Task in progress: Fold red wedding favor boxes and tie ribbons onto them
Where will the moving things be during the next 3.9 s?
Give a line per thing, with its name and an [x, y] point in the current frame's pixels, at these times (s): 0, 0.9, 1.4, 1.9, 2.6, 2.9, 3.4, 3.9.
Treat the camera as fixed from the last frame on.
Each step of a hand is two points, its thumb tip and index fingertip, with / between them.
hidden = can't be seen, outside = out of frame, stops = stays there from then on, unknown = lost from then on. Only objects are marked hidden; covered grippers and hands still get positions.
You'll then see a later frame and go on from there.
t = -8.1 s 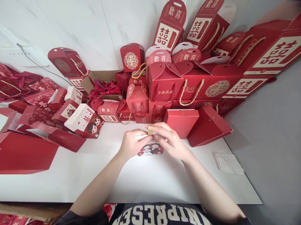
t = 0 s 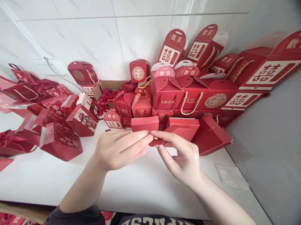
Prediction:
red favor box with window: [145, 125] [145, 125] [145, 125] [145, 125] [145, 125] [146, 129] [150, 139] [151, 140]
red ribbon strap with gold stud: [156, 141] [159, 128] [161, 130] [159, 131] [167, 123] [167, 121] [146, 135] [143, 135]
left hand: [144, 142]/[152, 140] [152, 133]/[155, 130] [155, 134]/[154, 139] [153, 135]/[152, 139] [144, 127]/[147, 115] [142, 127]/[144, 116] [151, 135]/[157, 129] [151, 135]/[156, 137]
right hand: [160, 146]/[154, 132] [162, 134]/[164, 135] [161, 134]/[163, 139] [163, 135]/[162, 139] [168, 136]/[172, 123] [169, 133]/[172, 119] [162, 137]/[162, 140] [161, 137]/[160, 141]

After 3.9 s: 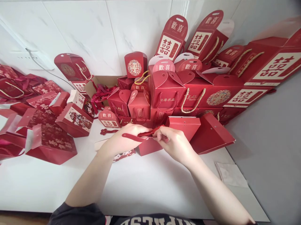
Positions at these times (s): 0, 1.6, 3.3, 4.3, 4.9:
red favor box with window: [150, 142] [151, 148] hidden [154, 154] [159, 156]
red ribbon strap with gold stud: [141, 136] [144, 142] [159, 132] [156, 142] [162, 144]
left hand: [150, 137]/[155, 138] [148, 142]/[151, 148] unknown
right hand: [161, 138]/[159, 142] [158, 145]/[157, 147] [168, 125]/[162, 124] [161, 144]/[157, 148] [162, 148]/[162, 150]

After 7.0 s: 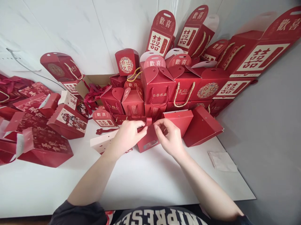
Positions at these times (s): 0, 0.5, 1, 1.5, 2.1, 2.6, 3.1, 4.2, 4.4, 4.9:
red favor box with window: [148, 139] [148, 139] [148, 139] [147, 139] [147, 139] [146, 139] [147, 141] [146, 142] [146, 143] [149, 146]
red ribbon strap with gold stud: [148, 122] [150, 125] [150, 125] [150, 124] [149, 125] [147, 124] [150, 129] [149, 128] [150, 128] [150, 130]
left hand: [146, 127]/[140, 135] [146, 129]/[146, 133] [147, 130]/[146, 134] [148, 130]/[150, 128] [147, 129]/[148, 131] [148, 129]/[148, 128] [148, 132]/[146, 134] [147, 134]/[148, 132] [150, 133]/[150, 134] [149, 140]/[143, 144]
right hand: [156, 127]/[154, 127] [152, 130]/[151, 127] [153, 130]/[152, 128] [155, 129]/[153, 128] [155, 128]/[152, 128] [157, 129]/[155, 128] [152, 133]/[153, 132] [154, 133]/[154, 128] [153, 136]/[152, 132] [154, 129]/[158, 128]

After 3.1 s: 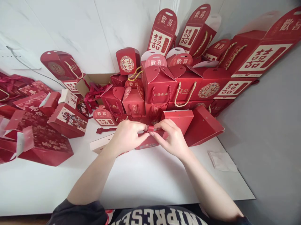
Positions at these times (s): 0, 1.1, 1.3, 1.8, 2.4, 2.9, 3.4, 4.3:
red favor box with window: [148, 140] [143, 142] [142, 144] [146, 152] [156, 157] [157, 147] [158, 150] [156, 158]
red ribbon strap with gold stud: [150, 129] [150, 128] [151, 127] [152, 129] [154, 128] [155, 131] [154, 133] [153, 138]
left hand: [149, 132]/[147, 133] [148, 134]/[148, 131] [151, 132]/[150, 133] [150, 139]/[143, 143] [150, 135]/[150, 141] [149, 136]/[148, 141] [154, 139]/[150, 142] [149, 140]/[152, 139]
right hand: [153, 132]/[154, 131] [155, 133]/[154, 127] [154, 136]/[153, 132] [155, 128]/[158, 128] [160, 138]/[155, 138] [162, 139]/[157, 139] [160, 141]/[160, 136] [160, 142]/[155, 139]

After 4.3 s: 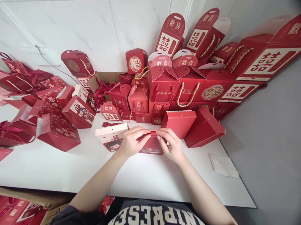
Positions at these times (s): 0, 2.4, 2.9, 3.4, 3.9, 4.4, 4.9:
cartoon couple favor box with white flap: [112, 137] [112, 137] [117, 137] [151, 126] stops
red favor box with window: [151, 144] [31, 143] stops
plain red favor box: [180, 123] [180, 123] [180, 123] [172, 125] [178, 131] [156, 150] [161, 167]
red floral favor box with lettering: [59, 132] [52, 138] [92, 145] [107, 134] [126, 121] stops
red ribbon strap with gold stud: [153, 134] outside hidden hidden hidden hidden hidden
left hand: [149, 135]/[152, 133] [59, 142]/[47, 151] [90, 153]/[79, 160] unknown
right hand: [160, 138]/[154, 134] [164, 143]/[160, 141] [128, 140]/[125, 130] [169, 114]/[167, 108] [191, 127]/[191, 129] [157, 138]/[156, 141] [165, 124]/[160, 122]

